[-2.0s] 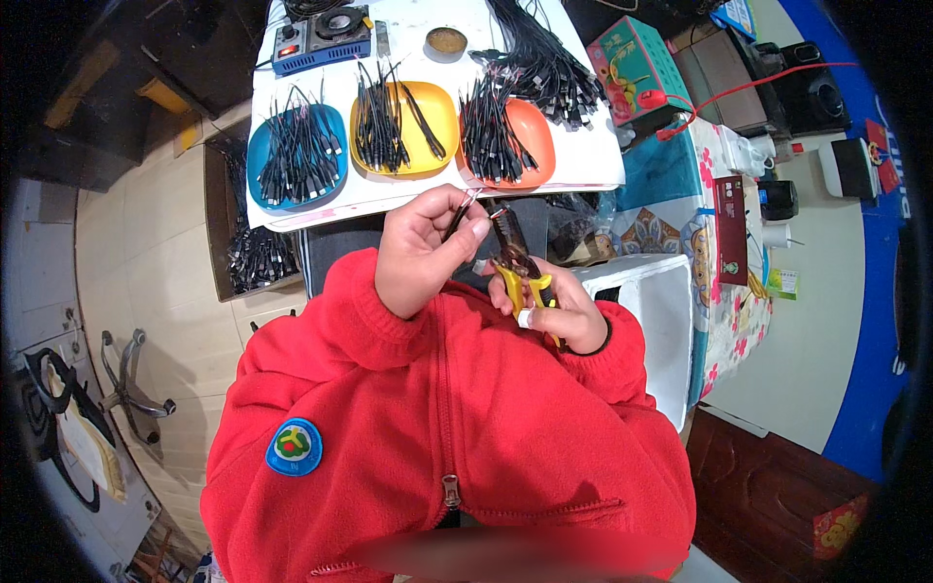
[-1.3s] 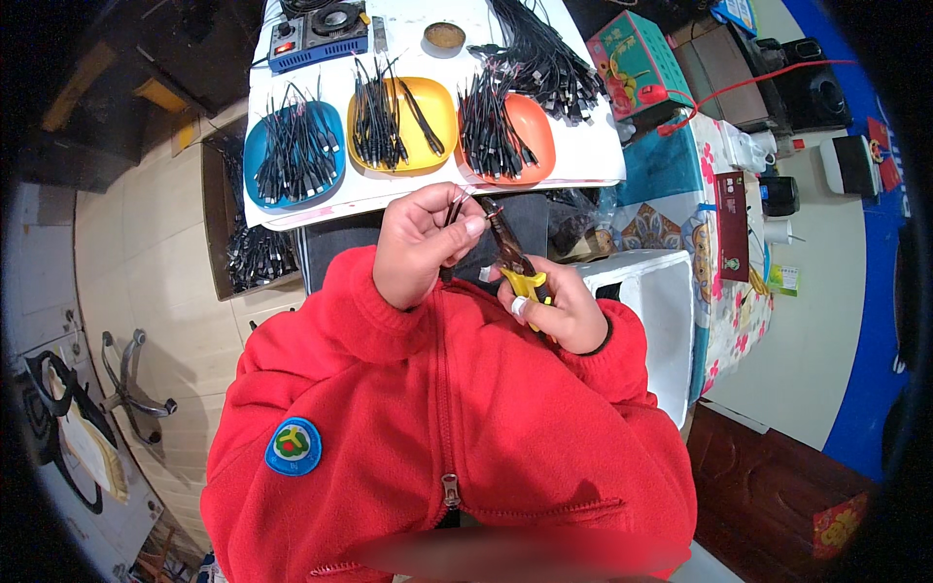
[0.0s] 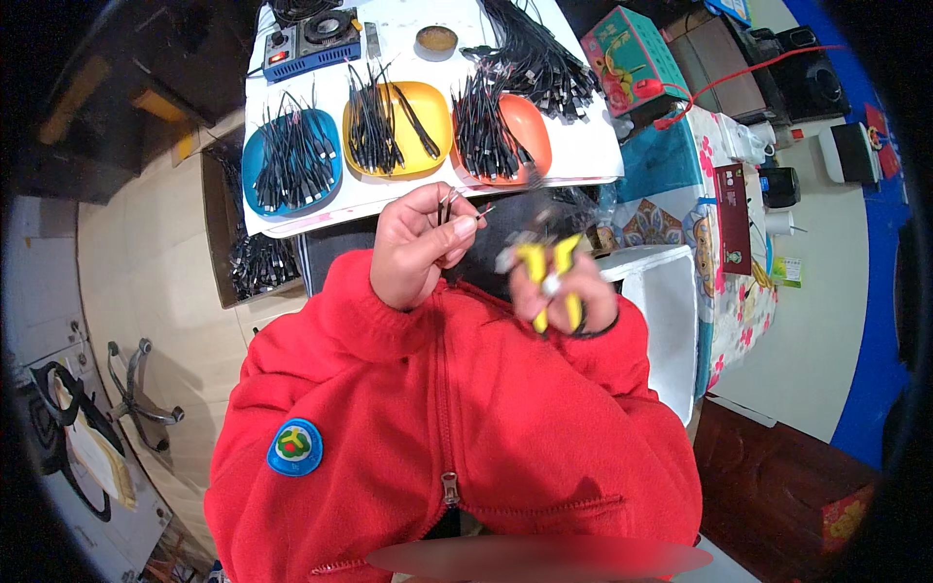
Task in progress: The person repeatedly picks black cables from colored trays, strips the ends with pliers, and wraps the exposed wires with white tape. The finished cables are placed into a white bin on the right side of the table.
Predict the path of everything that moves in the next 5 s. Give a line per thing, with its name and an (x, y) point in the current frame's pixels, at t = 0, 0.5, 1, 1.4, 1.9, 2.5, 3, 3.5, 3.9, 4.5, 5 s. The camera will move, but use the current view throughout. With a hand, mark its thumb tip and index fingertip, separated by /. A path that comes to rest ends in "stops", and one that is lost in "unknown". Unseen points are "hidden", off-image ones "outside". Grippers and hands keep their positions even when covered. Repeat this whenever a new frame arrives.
yellow-handled wire stripper pliers: (548, 262) (596, 150) stops
bunch of short black cables: (446, 214) (469, 199) (483, 209) (486, 218) (466, 209) (451, 186) (449, 188) (438, 173) (394, 106) (410, 224) (335, 294)
long black USB cable: hidden hidden hidden hidden hidden hidden hidden (585, 34) (428, 233) (444, 237) (356, 291)
left hand: (468, 219)/(471, 216) (458, 198)/(472, 204) (473, 208)/(484, 209) (479, 224)/(493, 224) (463, 218)/(475, 222) (452, 193)/(465, 197) (447, 194)/(461, 202) (435, 170)/(451, 179) (381, 57)/(404, 60) (416, 232)/(434, 223) (352, 330)/(358, 295)
right hand: (563, 280)/(524, 255) (585, 162)/(623, 142) (559, 195)/(559, 154) (509, 210)/(499, 201) (526, 106)/(525, 102) (513, 32)/(535, 31) (544, 32)/(555, 30) (582, 28)/(589, 34) (463, 265)/(473, 256) (488, 242)/(487, 206) (425, 318)/(412, 271)

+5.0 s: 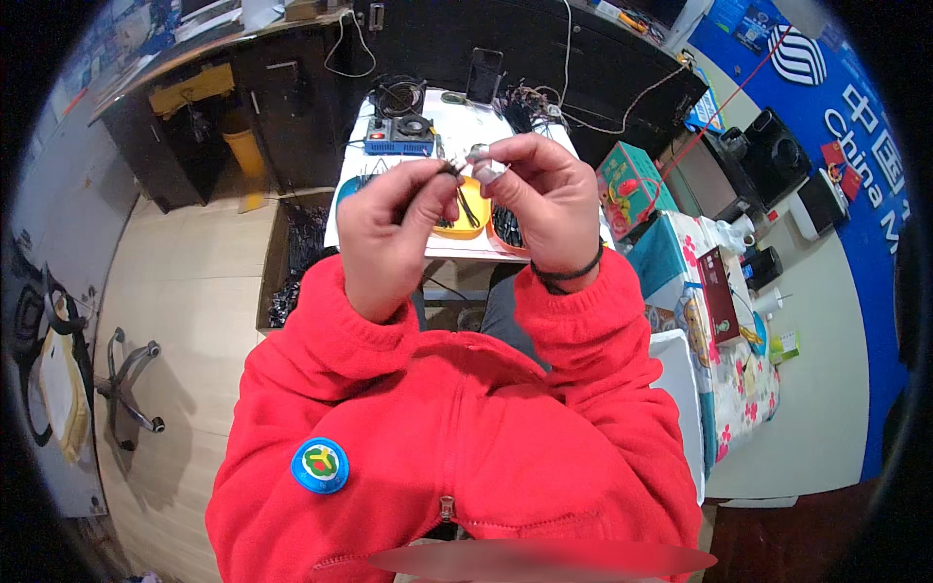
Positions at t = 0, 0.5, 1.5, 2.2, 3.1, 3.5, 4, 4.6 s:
bunch of short black cables: (446, 172) (471, 225) (493, 260) (501, 280) (504, 283) (498, 289) (500, 285) (501, 296)
long black USB cable: (459, 166) (484, 224) hidden hidden hidden hidden hidden hidden
left hand: (447, 192)/(453, 183) (468, 230)/(483, 231) (486, 265)/(498, 272) (498, 284)/(507, 295) (498, 286)/(509, 294) (493, 292)/(502, 301) (495, 290)/(502, 301) (494, 297)/(499, 312)
right hand: (488, 177)/(485, 161) (500, 221)/(501, 209) (518, 253)/(502, 240) (517, 264)/(502, 259) (515, 274)/(511, 254) (507, 279)/(506, 252) (525, 265)/(517, 266) (532, 297)/(532, 271)

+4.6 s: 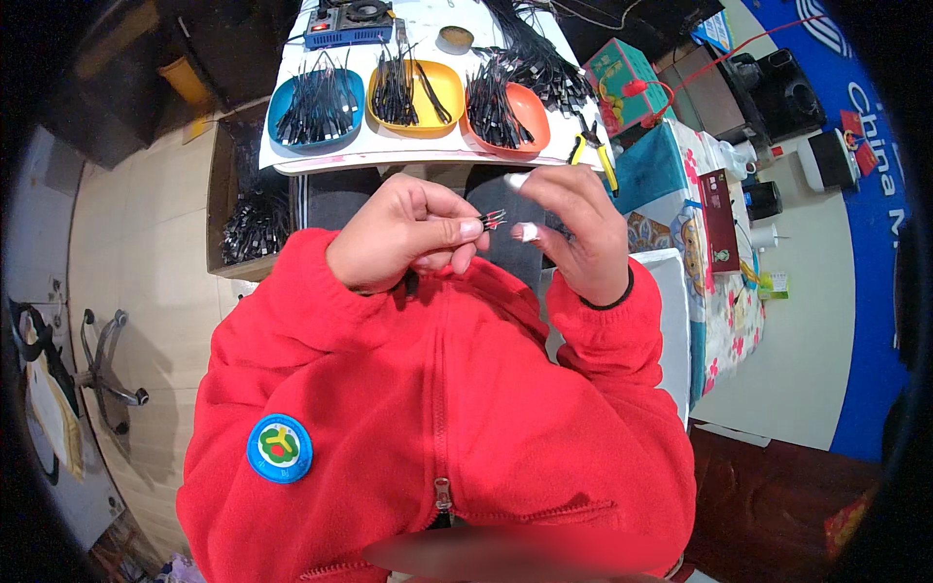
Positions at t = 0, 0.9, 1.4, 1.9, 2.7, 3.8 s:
bunch of short black cables: (485, 223) (489, 225) (493, 233) (489, 229) (475, 241) (477, 232)
left hand: (477, 225)/(484, 243) (481, 237)/(483, 235) (478, 243)/(485, 229) (470, 243)/(476, 230) (462, 240)/(476, 237) (467, 233)/(480, 230)
right hand: (526, 222)/(529, 189) (526, 238)/(529, 213) (517, 238)/(514, 226) (507, 239)/(510, 224) (533, 226)/(534, 200) (507, 239)/(509, 218)

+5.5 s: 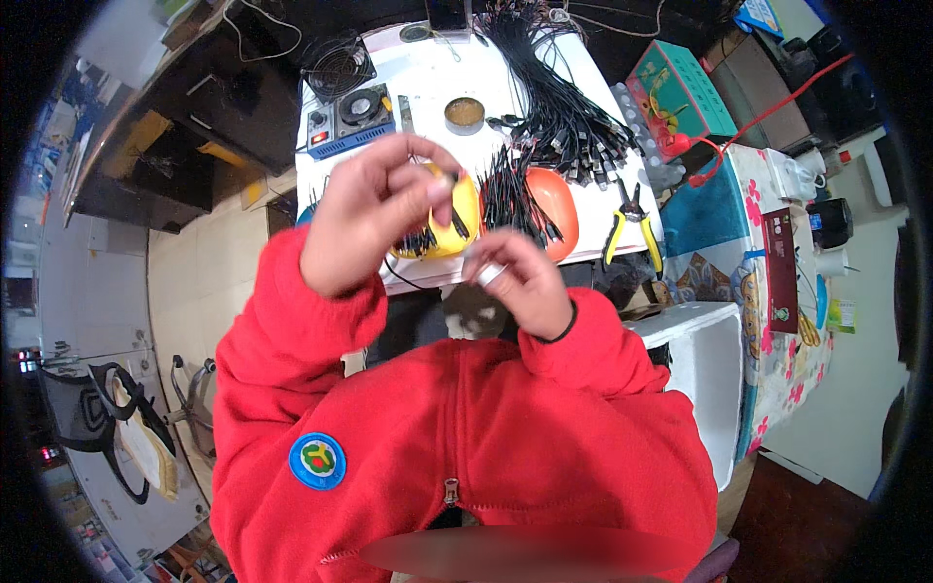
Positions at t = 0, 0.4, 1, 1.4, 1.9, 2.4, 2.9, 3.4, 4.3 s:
bunch of short black cables: (434, 182) (410, 265) (388, 272) (447, 100) (344, 110) (350, 110) (361, 108) (407, 184) (656, 377)
left hand: (439, 187)/(447, 180) (461, 107)/(462, 107) (454, 108)/(457, 107) (443, 99)/(440, 96) (341, 110)/(341, 103) (339, 110)/(339, 108) (345, 105)/(343, 105) (407, 171)/(415, 167) (399, 282)/(406, 274)
right hand: (478, 276)/(467, 266) (470, 304)/(457, 298) (475, 290)/(464, 285) (482, 294)/(470, 287) (470, 299)/(460, 297) (468, 294)/(461, 293) (472, 296)/(465, 295) (456, 285)/(449, 254) (660, 381)/(665, 384)

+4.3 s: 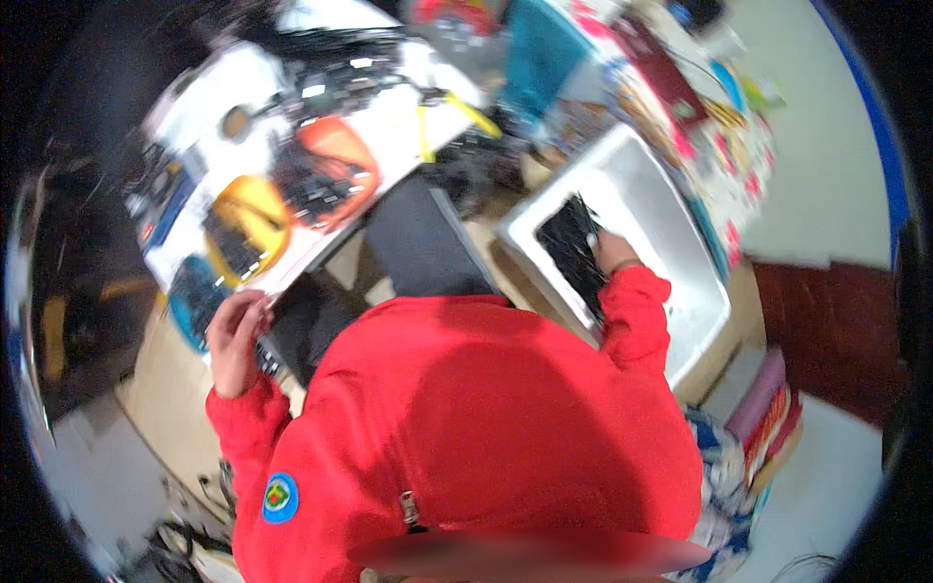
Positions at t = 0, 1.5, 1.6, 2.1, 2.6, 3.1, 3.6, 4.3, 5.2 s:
bunch of short black cables: hidden hidden (240, 243) (216, 305) (230, 294) (230, 287) (235, 286) (243, 305) (265, 257)
left hand: (254, 307)/(258, 296) (170, 291)/(175, 290) (164, 295)/(171, 288) (189, 296)/(200, 285) (212, 292)/(225, 283) (222, 297)/(243, 293) (232, 297)/(251, 296) (230, 315)/(251, 322) (263, 266)/(273, 256)
right hand: (592, 242)/(601, 242) (246, 217)/(259, 214) (234, 237)/(247, 233) (242, 316)/(246, 309) (251, 300)/(260, 291) (237, 278)/(235, 265) (240, 282)/(235, 265) (246, 288)/(240, 277) (333, 151)/(344, 148)

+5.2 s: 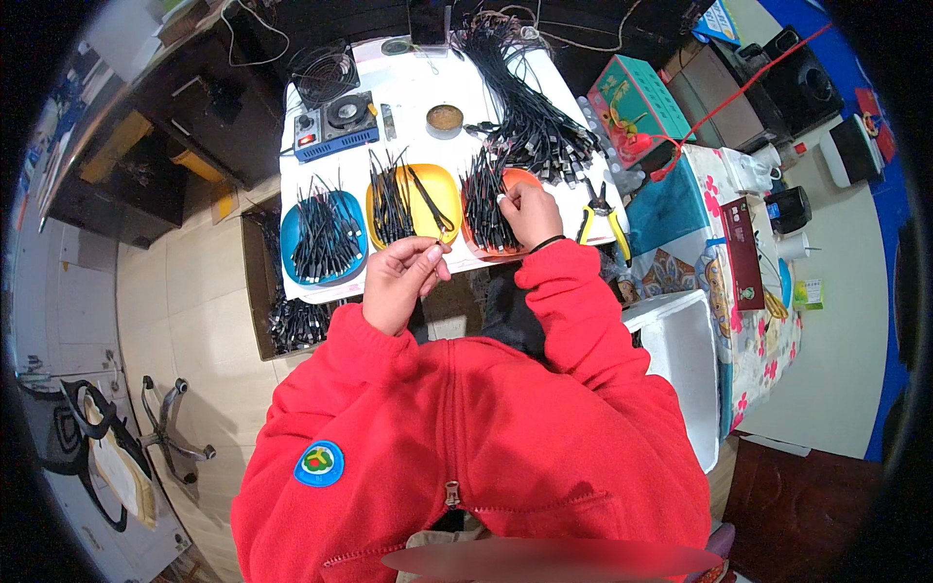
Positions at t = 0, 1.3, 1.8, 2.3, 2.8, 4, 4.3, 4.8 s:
bunch of short black cables: (440, 243) (461, 248) (460, 253) (447, 245) (447, 240) (487, 336) (486, 359) (484, 331)
long black USB cable: hidden hidden hidden hidden hidden (488, 302) (502, 316) (489, 331)
left hand: (435, 250)/(446, 247) (453, 252)/(467, 253) (450, 257)/(465, 267) (443, 254)/(454, 264) (444, 249)/(456, 258) (484, 343)/(499, 345) (479, 366)/(491, 377) (475, 334)/(488, 317)
right hand: (507, 199)/(514, 201) (472, 240)/(471, 234) (475, 243)/(470, 239) (509, 163)/(508, 163) (537, 114)/(547, 116) (502, 282)/(501, 269) (516, 299)/(511, 280) (508, 336)/(510, 326)

